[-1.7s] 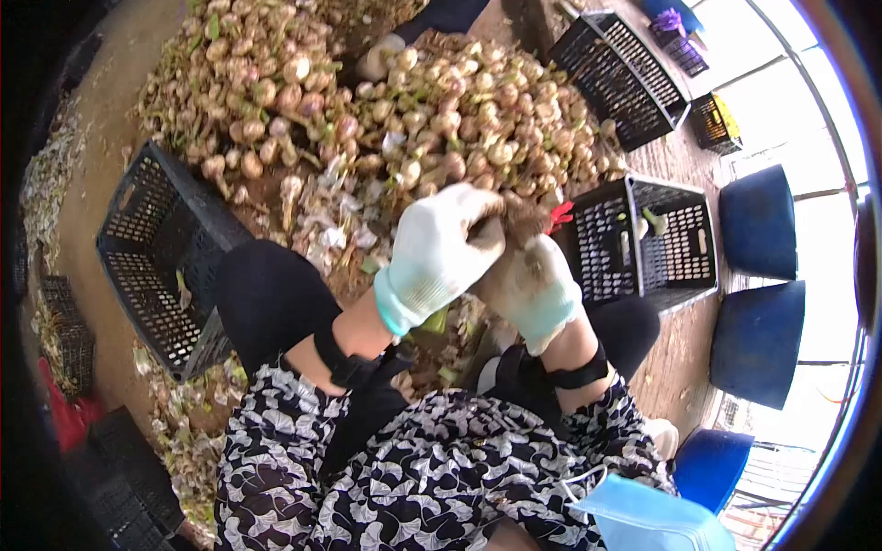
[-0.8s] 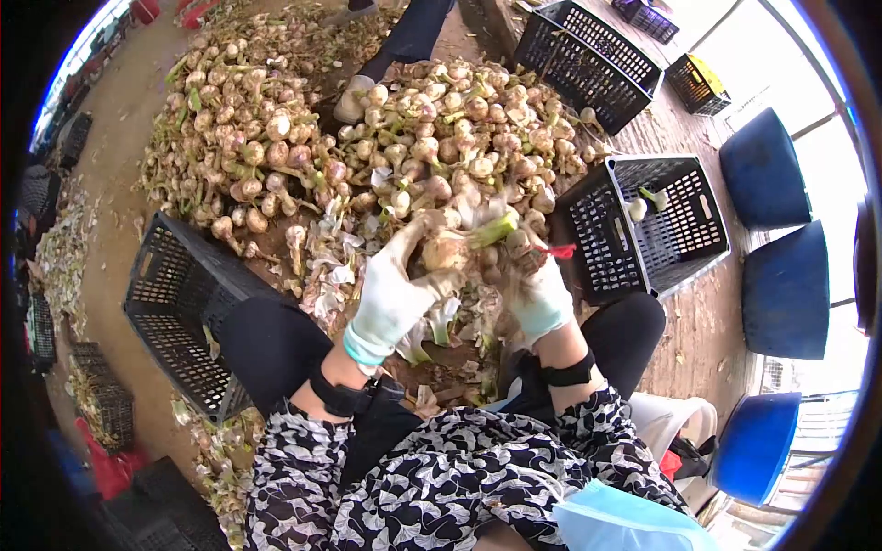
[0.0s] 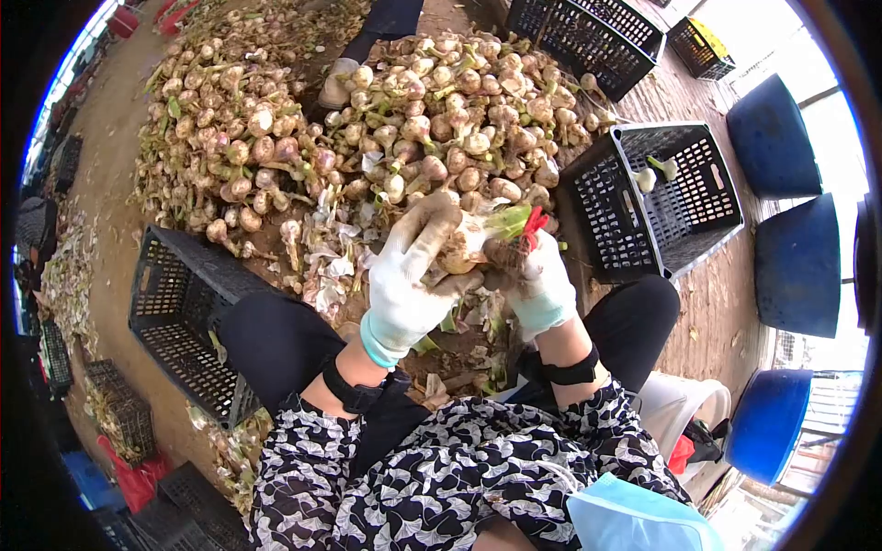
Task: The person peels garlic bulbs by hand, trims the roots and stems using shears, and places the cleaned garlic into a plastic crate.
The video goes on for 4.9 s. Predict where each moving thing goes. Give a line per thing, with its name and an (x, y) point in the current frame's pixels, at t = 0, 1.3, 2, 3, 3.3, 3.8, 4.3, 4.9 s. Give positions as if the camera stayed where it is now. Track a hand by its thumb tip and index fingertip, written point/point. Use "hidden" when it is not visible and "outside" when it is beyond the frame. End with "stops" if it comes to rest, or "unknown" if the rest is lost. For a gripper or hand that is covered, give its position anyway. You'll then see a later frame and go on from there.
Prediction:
small red-handled cutting tool: (532, 225) (542, 252) (541, 265) (566, 336) (548, 293) (520, 308) (502, 227) (526, 281)
garlic bulb with green stem: (462, 244) (455, 255) (450, 258) (463, 289) (448, 305) (434, 292) (687, 190) (665, 223)
left hand: (475, 274)/(459, 213) (492, 286)/(478, 228) (487, 256)/(486, 208) (531, 280)/(528, 247) (521, 285)/(536, 244) (457, 265)/(472, 263) (571, 182)/(565, 168) (501, 253)/(506, 259)
right hand: (522, 250)/(496, 231) (500, 247)/(499, 237) (513, 264)/(516, 242) (562, 318)/(569, 294) (548, 298)/(544, 291) (528, 317)/(525, 302) (511, 225)/(517, 220) (529, 260)/(505, 222)

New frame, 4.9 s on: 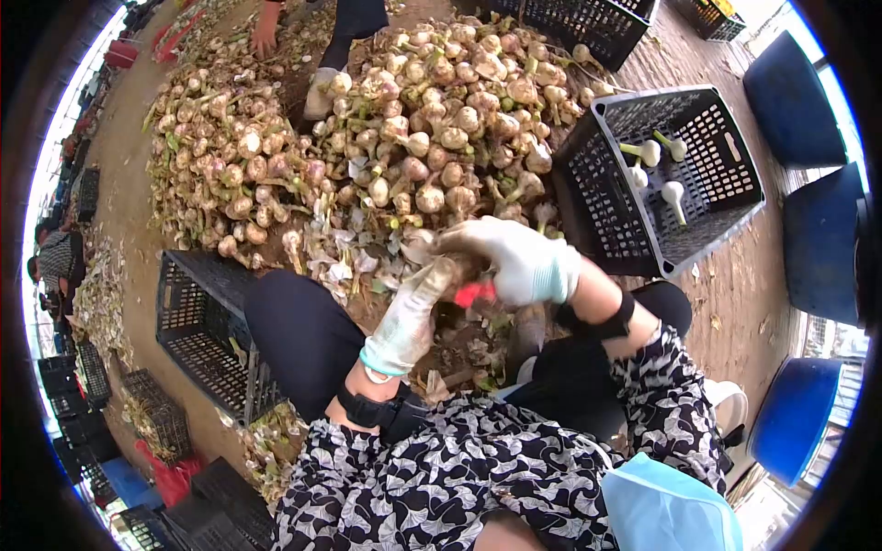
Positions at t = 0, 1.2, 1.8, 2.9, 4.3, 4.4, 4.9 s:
small red-handled cutting tool: (473, 293) (544, 305) (568, 301) (506, 330) (519, 315) (507, 309) (557, 259)
garlic bulb with green stem: (425, 249) (443, 294) (444, 315) (444, 304) stops
left hand: (436, 268)/(462, 266) (521, 355)/(459, 285) (461, 339)/(466, 288) (460, 342)/(440, 284) (443, 291)/(451, 261) (443, 282)/(458, 271) (434, 280)/(451, 258)
right hand: (477, 270)/(445, 232) (506, 319)/(497, 294) (535, 327)/(518, 320) (481, 325)/(489, 296) (478, 317)/(497, 265) (495, 299)/(500, 279) (521, 262)/(514, 257)

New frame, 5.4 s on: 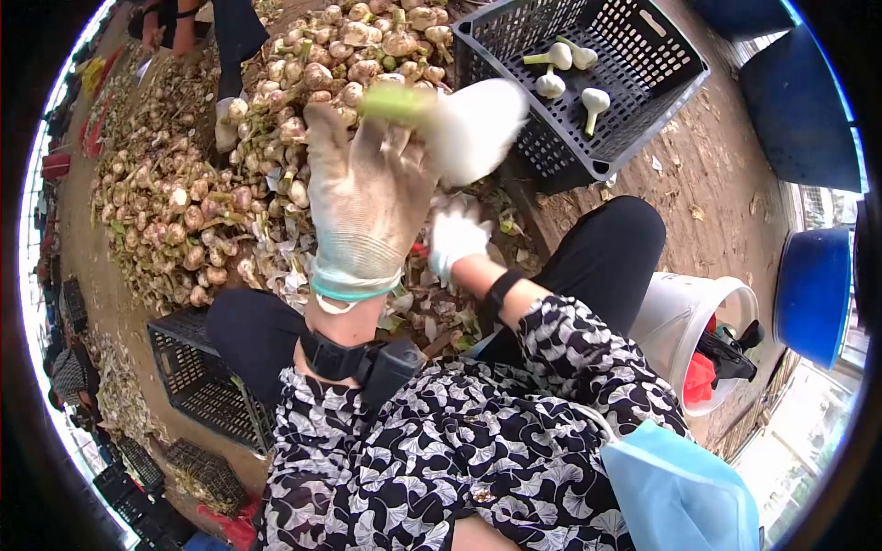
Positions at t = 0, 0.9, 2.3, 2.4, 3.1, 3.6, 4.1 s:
small red-handled cutting tool: (420, 249) (445, 233) (460, 251) (461, 246) (429, 297) (509, 183) (426, 260)
garlic bulb with green stem: (471, 131) (589, 120) stops
garlic bulb with green stem: hidden (367, 268) (376, 272) (378, 272) (367, 278) (375, 321) (378, 299)
left hand: (309, 123)/(405, 96) (376, 290)/(340, 250) (392, 300)/(349, 256) (399, 301)/(352, 255) (384, 295)/(352, 253) (393, 351)/(366, 285) (392, 330)/(361, 265)
right hand: (439, 249)/(445, 211) (397, 268)/(380, 251) (408, 266)/(399, 255) (407, 267)/(397, 255) (414, 293)/(402, 264) (473, 183)/(425, 199) (378, 279)/(391, 263)

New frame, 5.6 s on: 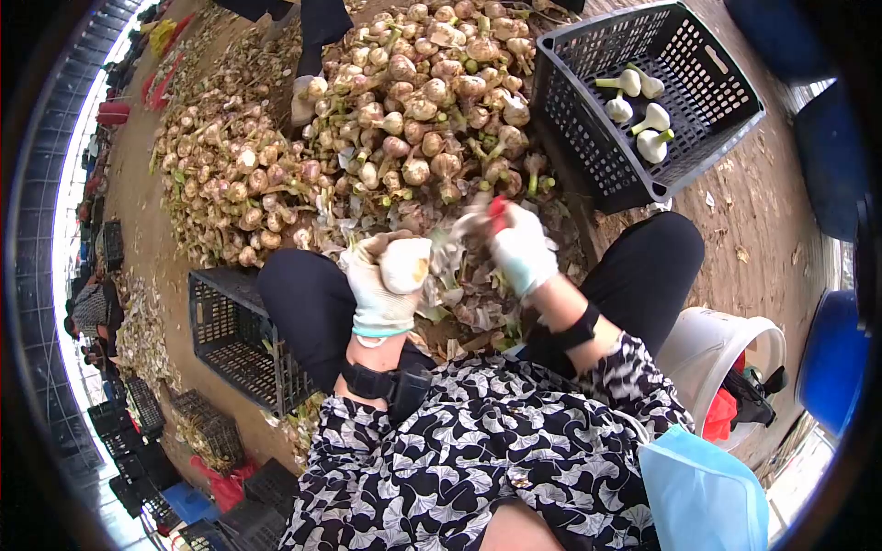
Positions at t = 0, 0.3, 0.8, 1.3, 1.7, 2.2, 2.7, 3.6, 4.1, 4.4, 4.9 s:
small red-handled cutting tool: (498, 214) (459, 276) (531, 161) (527, 215) (514, 221) (499, 225) (510, 227) (521, 222) (549, 187) (470, 269) (515, 223)
garlic bulb with green stem: (405, 264) (416, 213) (663, 80) stops
garlic bulb with green stem: hidden hidden (501, 177) (443, 238) (451, 242) (434, 245) (443, 245) (433, 279) (433, 286) (415, 267) (413, 276)
left hand: (377, 237)/(398, 233) (390, 177)/(422, 178) (400, 213)/(419, 211) (451, 263)/(424, 219) (466, 268)/(441, 221) (422, 245)/(427, 217) (464, 263)/(423, 217) (403, 274)/(450, 253) (428, 309)/(449, 250) (426, 288)/(391, 228) (419, 297)/(411, 242)
right hand: (480, 214)/(474, 220) (476, 277)/(484, 271) (529, 175)/(531, 172) (477, 246)/(464, 226) (472, 226)/(467, 214) (494, 238)/(482, 223) (473, 245)/(465, 240) (510, 230)/(489, 236) (514, 197)/(500, 192) (479, 274)/(477, 270) (470, 243)/(468, 242)

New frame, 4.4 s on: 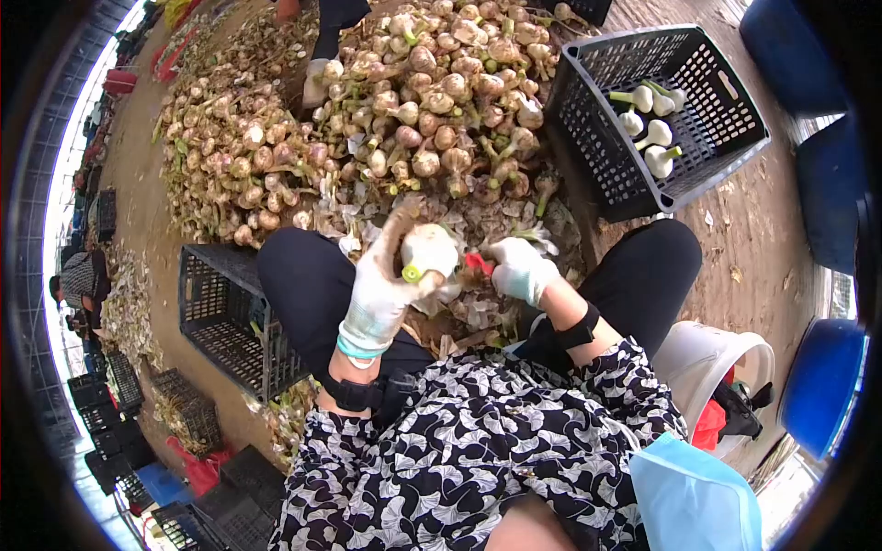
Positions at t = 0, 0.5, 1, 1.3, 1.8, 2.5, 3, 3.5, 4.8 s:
small red-handled cutting tool: (477, 263) (532, 217) (519, 232) (527, 222) (523, 218) (524, 208) (483, 248) (530, 145) (463, 182)
garlic bulb with green stem: (430, 252) (427, 261) (443, 258) (438, 252) (447, 251) (413, 257) (412, 259) (663, 98) (708, 139)
left hand: (440, 274)/(407, 212) (433, 282)/(427, 228) (436, 274)/(432, 225) (438, 272)/(427, 224) (430, 276)/(430, 227) (389, 227)/(407, 216) (391, 234)/(406, 225) (212, 260)/(190, 260) (254, 283)/(238, 274)
right hand: (486, 268)/(483, 264) (487, 233)/(483, 233) (467, 250)/(485, 248) (486, 227)/(483, 227) (484, 235)/(480, 224) (507, 216)/(486, 212) (451, 254)/(456, 231) (512, 163)/(510, 153) (452, 201)/(435, 188)

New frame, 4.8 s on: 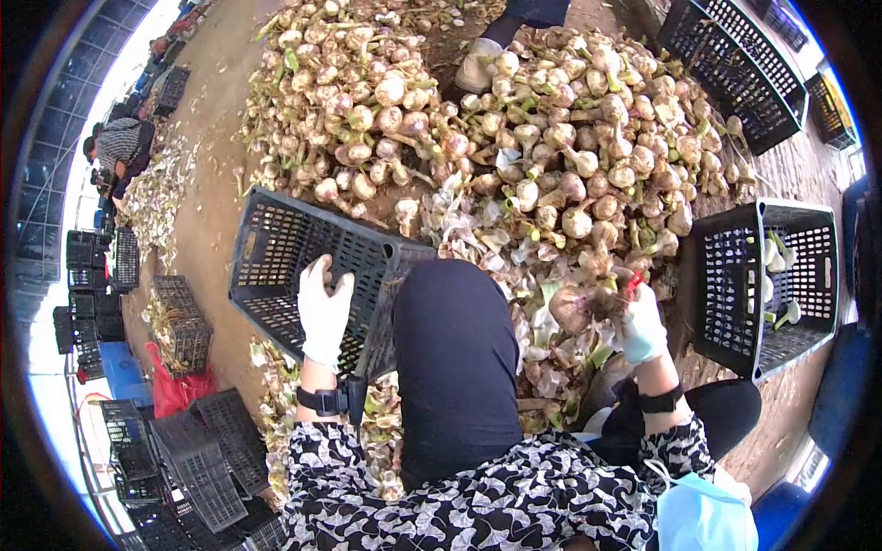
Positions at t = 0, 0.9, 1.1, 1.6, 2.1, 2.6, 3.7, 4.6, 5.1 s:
small red-handled cutting tool: (633, 285) (505, 297) (517, 305) (530, 286) (538, 268) (629, 243) (768, 175) (696, 327) (674, 331)
purplish garlic bulb: (571, 307) hidden hidden hidden hidden (540, 300) (593, 240) (635, 325) (623, 315)
small brownish garlic piece: hidden hidden hidden hidden (409, 175) (544, 197) (722, 138) hidden hidden
left hand: (347, 278)/(327, 257) (338, 206)/(335, 198) (354, 211)/(342, 204) (373, 217)/(367, 211) (403, 172)/(413, 177) (535, 238)/(516, 219) (601, 259)/(590, 210) (652, 360)/(659, 288) (633, 364)/(642, 279)
right hand: (614, 297)/(602, 275) (511, 292)/(504, 280) (521, 300)/(519, 287) (535, 283)/(531, 270) (534, 268)/(536, 256) (567, 236)/(580, 196) (724, 167)/(721, 156) (639, 348)/(648, 318) (644, 311)/(647, 294)

